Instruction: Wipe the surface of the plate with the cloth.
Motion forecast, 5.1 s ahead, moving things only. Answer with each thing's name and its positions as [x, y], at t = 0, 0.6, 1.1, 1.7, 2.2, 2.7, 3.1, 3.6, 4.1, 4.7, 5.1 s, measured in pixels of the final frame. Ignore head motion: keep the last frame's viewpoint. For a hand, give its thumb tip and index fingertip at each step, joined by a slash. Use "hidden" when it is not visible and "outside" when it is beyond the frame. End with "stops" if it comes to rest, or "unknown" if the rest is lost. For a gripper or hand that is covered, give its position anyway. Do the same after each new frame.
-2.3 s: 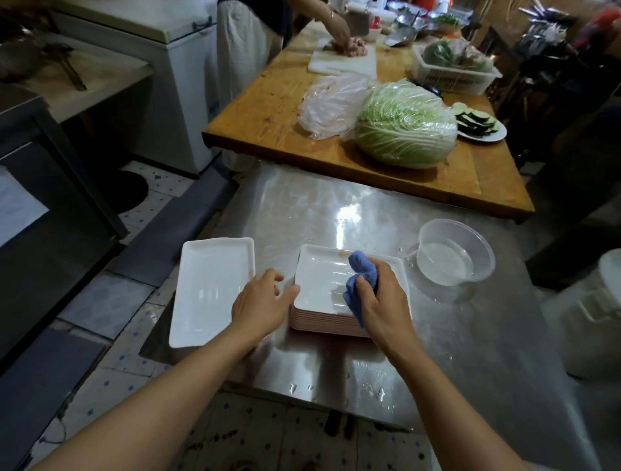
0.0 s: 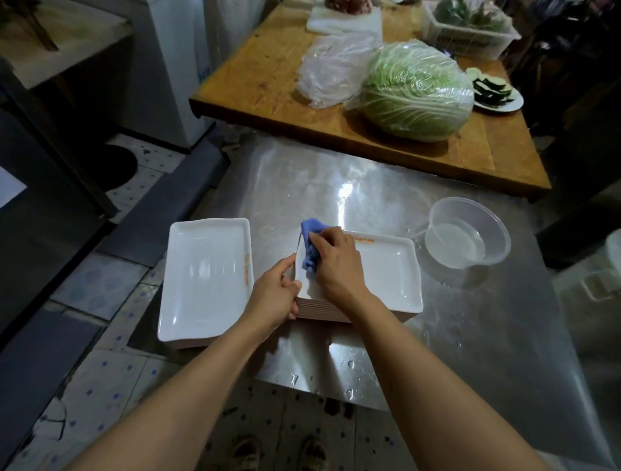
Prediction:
blue cloth: [311, 242] [375, 290] [369, 250] [393, 274] [447, 313] [488, 303] [490, 230] [436, 205] [440, 281] [508, 308] [480, 244]
red and white rectangular plate: [358, 269] [358, 269] [358, 269] [358, 269] [362, 271] [376, 273] [396, 263] [382, 273] [418, 227] [437, 264] [454, 269]
left hand: [295, 279]/[295, 249] [293, 276]/[301, 253] [332, 285]/[328, 261] [348, 293]/[336, 285] [335, 323]/[353, 311] [366, 298]/[372, 292] [376, 237]/[373, 242] [356, 235]/[361, 245] [373, 191]/[383, 203] [430, 220]/[425, 143] [431, 239]/[447, 200]
right hand: [315, 256]/[310, 234] [386, 309]/[371, 291] [380, 256]/[372, 253] [401, 282]/[394, 276] [444, 305]/[448, 320] [501, 295]/[493, 288] [499, 243]/[507, 207] [445, 220]/[450, 146] [437, 265]/[468, 221] [475, 319]/[492, 263] [454, 248]/[490, 183]

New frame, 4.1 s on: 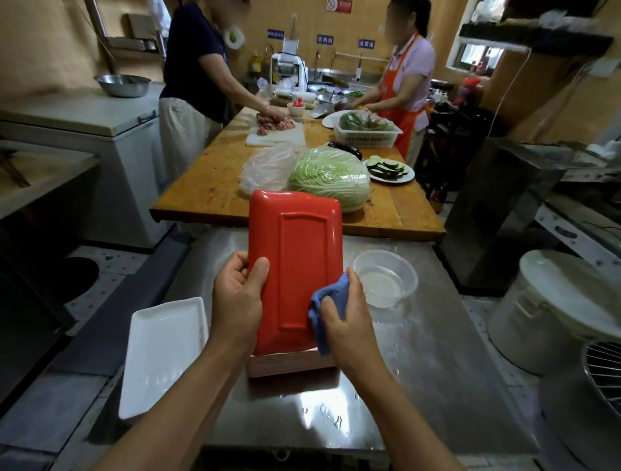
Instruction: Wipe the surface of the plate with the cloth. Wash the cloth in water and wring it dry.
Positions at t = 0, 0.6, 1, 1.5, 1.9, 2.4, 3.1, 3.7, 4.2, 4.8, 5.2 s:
blue cloth: [328, 307] [369, 315] [335, 276] [353, 269] [343, 285] [267, 276] [277, 303] [242, 321] [253, 336] [266, 330] [272, 330]
red and white rectangular plate: [295, 272] [313, 294] [321, 294] [301, 287] [296, 279] [287, 285] [200, 293] [166, 335] [177, 360] [171, 340] [171, 340]
left hand: [263, 256]/[268, 262] [299, 266]/[289, 223] [304, 278]/[307, 253] [269, 268]/[271, 256] [269, 263]/[269, 266] [243, 264]/[254, 270] [133, 281]/[144, 279] [150, 384]/[152, 373] [157, 440]/[170, 416] [211, 369]/[194, 350] [268, 306]/[284, 307]
right hand: [322, 296]/[337, 264] [351, 327]/[354, 288] [320, 281]/[332, 239] [356, 285]/[350, 240] [328, 316]/[332, 269] [253, 300]/[250, 251] [281, 286]/[272, 282] [246, 303]/[238, 299] [254, 318]/[249, 311] [273, 309]/[257, 313] [285, 302]/[261, 302]

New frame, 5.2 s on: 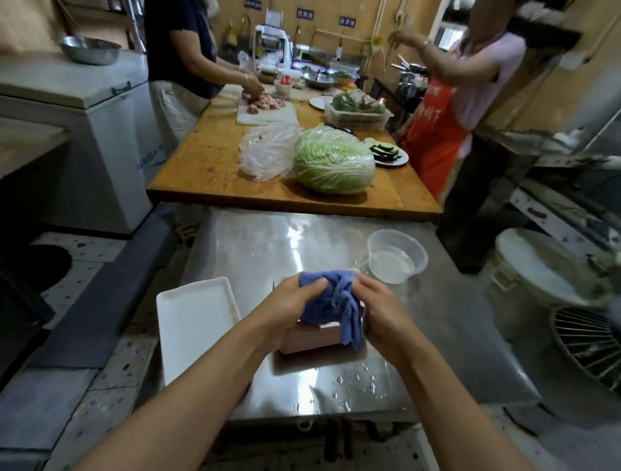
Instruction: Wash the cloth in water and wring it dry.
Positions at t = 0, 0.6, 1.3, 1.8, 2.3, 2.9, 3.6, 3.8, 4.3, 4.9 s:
blue cloth: [332, 303] [406, 269] [426, 231] [415, 238] [400, 240] [400, 242] [410, 239] [408, 236] [402, 237] [400, 240]
left hand: [325, 281]/[339, 281] [394, 254]/[411, 253] [413, 238]/[420, 238] [406, 233]/[407, 232] [396, 230]/[403, 243] [398, 233]/[403, 242] [408, 233]/[405, 233] [406, 229]/[405, 241] [400, 237]/[406, 238] [399, 236]/[406, 239]
right hand: [344, 276]/[322, 277] [410, 265]/[407, 274] [438, 234]/[439, 226] [410, 224]/[413, 237] [401, 227]/[399, 236] [402, 221]/[401, 235] [404, 225]/[405, 241] [406, 224]/[416, 236] [403, 221]/[404, 234] [399, 223]/[402, 236]

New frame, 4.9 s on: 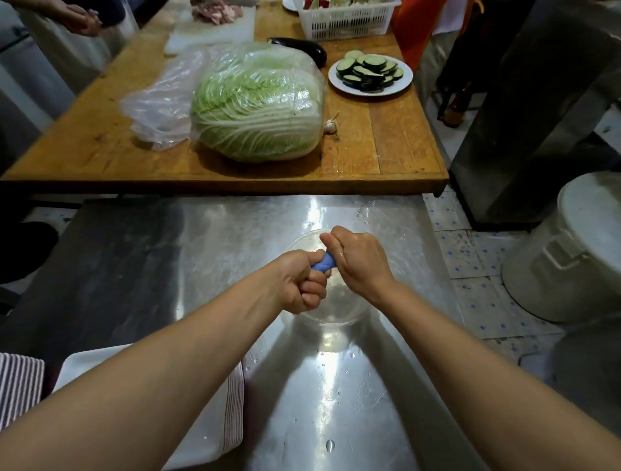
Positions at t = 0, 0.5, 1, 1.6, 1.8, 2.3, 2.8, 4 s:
blue cloth: [324, 262] [343, 261] [333, 260] [321, 262] [322, 260] [323, 263] [336, 265] outside
left hand: [325, 253]/[324, 269] [329, 255]/[326, 249] [335, 241]/[329, 273] [326, 254]/[317, 270] [324, 252]/[315, 267] [326, 258]/[332, 272] [320, 282]/[329, 271] outside
right hand: [324, 230]/[335, 249] [336, 248]/[326, 255] [340, 229]/[344, 256] [330, 233]/[331, 248] [326, 229]/[328, 243] [329, 229]/[328, 241] [351, 258]/[343, 238] outside

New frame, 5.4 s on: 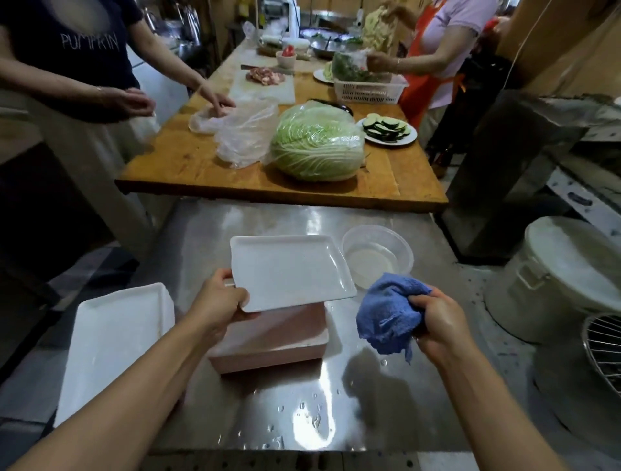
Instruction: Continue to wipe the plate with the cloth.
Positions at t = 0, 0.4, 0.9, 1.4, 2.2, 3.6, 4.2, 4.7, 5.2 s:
blue cloth: [390, 313] [416, 320] [423, 316] [431, 298] [337, 271] [292, 307] [321, 293] [302, 291] [308, 243]
red and white rectangular plate: [291, 272] [344, 221] [359, 216] [340, 239] [297, 258] [277, 272] [277, 267] [271, 277] [271, 288]
left hand: [243, 303]/[245, 276] [318, 231]/[315, 210] [328, 223]/[332, 207] [303, 258]/[300, 236] [245, 278]/[239, 265] [212, 291]/[208, 283] [208, 291]/[212, 279] [292, 327]/[287, 275] [259, 308]/[254, 286]
right hand: [406, 305]/[400, 287] [429, 313]/[424, 297] [437, 310]/[431, 295] [445, 290]/[445, 278] [328, 275]/[321, 259] [284, 325]/[275, 308] [337, 307]/[328, 298] [333, 297]/[317, 272] [329, 262]/[331, 222]

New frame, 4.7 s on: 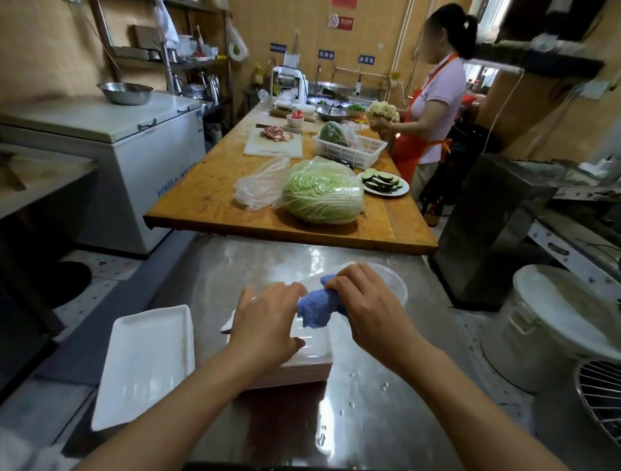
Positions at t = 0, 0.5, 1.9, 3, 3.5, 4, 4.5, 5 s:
blue cloth: [319, 304] [327, 264] [323, 298] [329, 264] [344, 267] [273, 293] [264, 290] [236, 327]
red and white rectangular plate: [291, 296] [294, 301] [282, 255] [301, 280] [289, 256] [283, 271] [197, 300] [120, 332]
left hand: [309, 335]/[306, 292] [287, 314]/[283, 297] [276, 261]/[263, 244] [288, 276]/[276, 237] [258, 249]/[257, 244] [243, 257]/[256, 260] [162, 287]/[163, 277] [124, 341]/[122, 334]
right hand: [343, 310]/[332, 288] [342, 278]/[344, 249] [314, 283]/[339, 264] [325, 260]/[325, 233] [343, 276]/[347, 243] [248, 297]/[250, 257] [266, 278]/[266, 259] [247, 304]/[230, 301]

